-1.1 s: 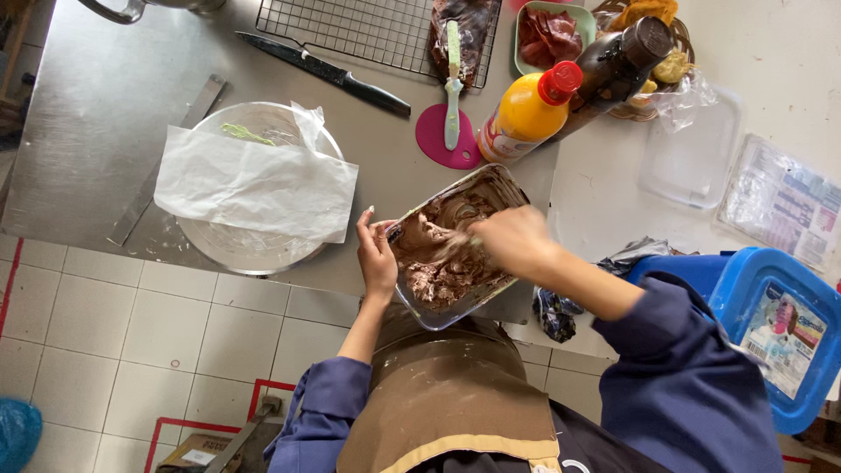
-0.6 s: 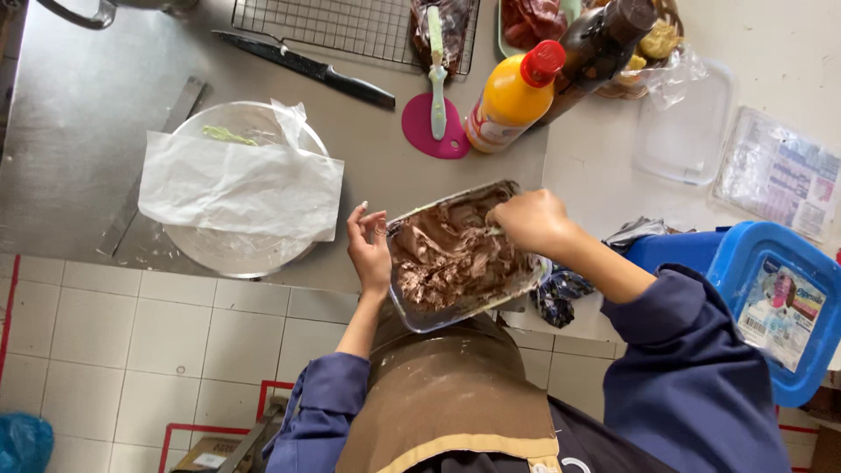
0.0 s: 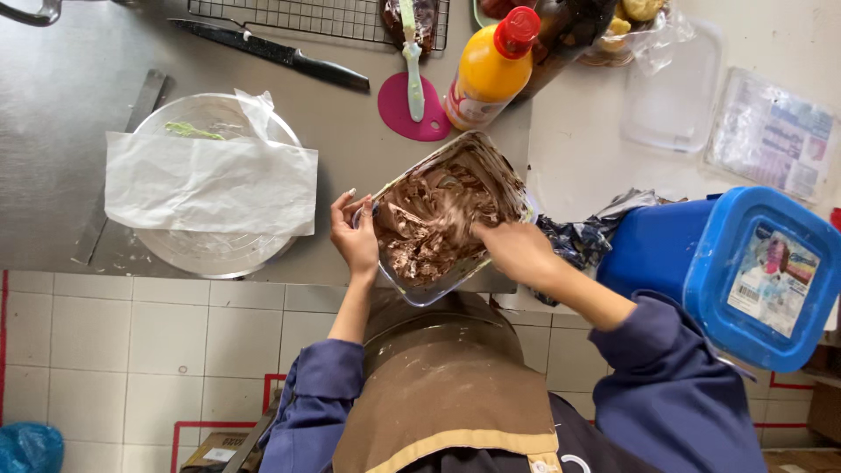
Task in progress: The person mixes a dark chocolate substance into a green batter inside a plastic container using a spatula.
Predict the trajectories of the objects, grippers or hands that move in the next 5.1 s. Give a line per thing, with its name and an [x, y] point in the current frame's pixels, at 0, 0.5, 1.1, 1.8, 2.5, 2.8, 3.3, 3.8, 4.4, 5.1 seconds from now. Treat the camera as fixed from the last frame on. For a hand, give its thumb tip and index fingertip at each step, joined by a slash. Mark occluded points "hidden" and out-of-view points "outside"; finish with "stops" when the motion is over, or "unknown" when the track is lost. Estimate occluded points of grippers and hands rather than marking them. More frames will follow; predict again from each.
clear plastic container of chocolate batter: [447, 218] [447, 218] [445, 219] [443, 220] [439, 222] [438, 220] [435, 220] [422, 214] [434, 217] [434, 217]
teal-handled mixing spatula: [468, 229] [466, 267] [484, 249] [495, 230] [505, 216] stops
left hand: [368, 201]/[354, 193] [366, 199]/[351, 189] [363, 200]/[344, 186] [366, 203]/[348, 185] [374, 297]/[350, 261] [404, 307]/[375, 265] [412, 310]/[381, 272] [417, 307]/[381, 278] [488, 301]/[471, 278] [535, 241]/[568, 251]
right hand: [504, 236]/[491, 217] [478, 278]/[473, 281] [483, 259]/[486, 260] [507, 232]/[518, 235] [482, 283]/[491, 255] [491, 287]/[500, 269] [488, 272]/[492, 261] [480, 274]/[481, 261] [568, 243]/[561, 246] [577, 234]/[588, 232]

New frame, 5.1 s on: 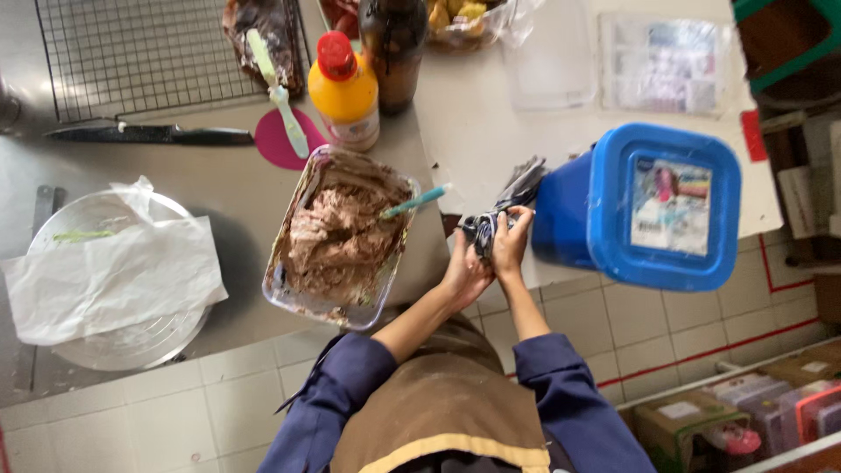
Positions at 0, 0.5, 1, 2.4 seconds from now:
clear plastic container of chocolate batter: [342, 236] [342, 236] [328, 249] [395, 247]
dark blue patterned cloth: [491, 226] [472, 235] [458, 193] [458, 193]
pale green icing spatula: [279, 95] [279, 95] [258, 87] [425, 327]
left hand: [456, 230]/[497, 230] [322, 284]/[341, 261] [251, 308]/[231, 285] [64, 306]/[46, 285]
right hand: [502, 211]/[513, 206] [480, 206]/[503, 180] [247, 142]/[250, 122] [415, 352]/[434, 343]

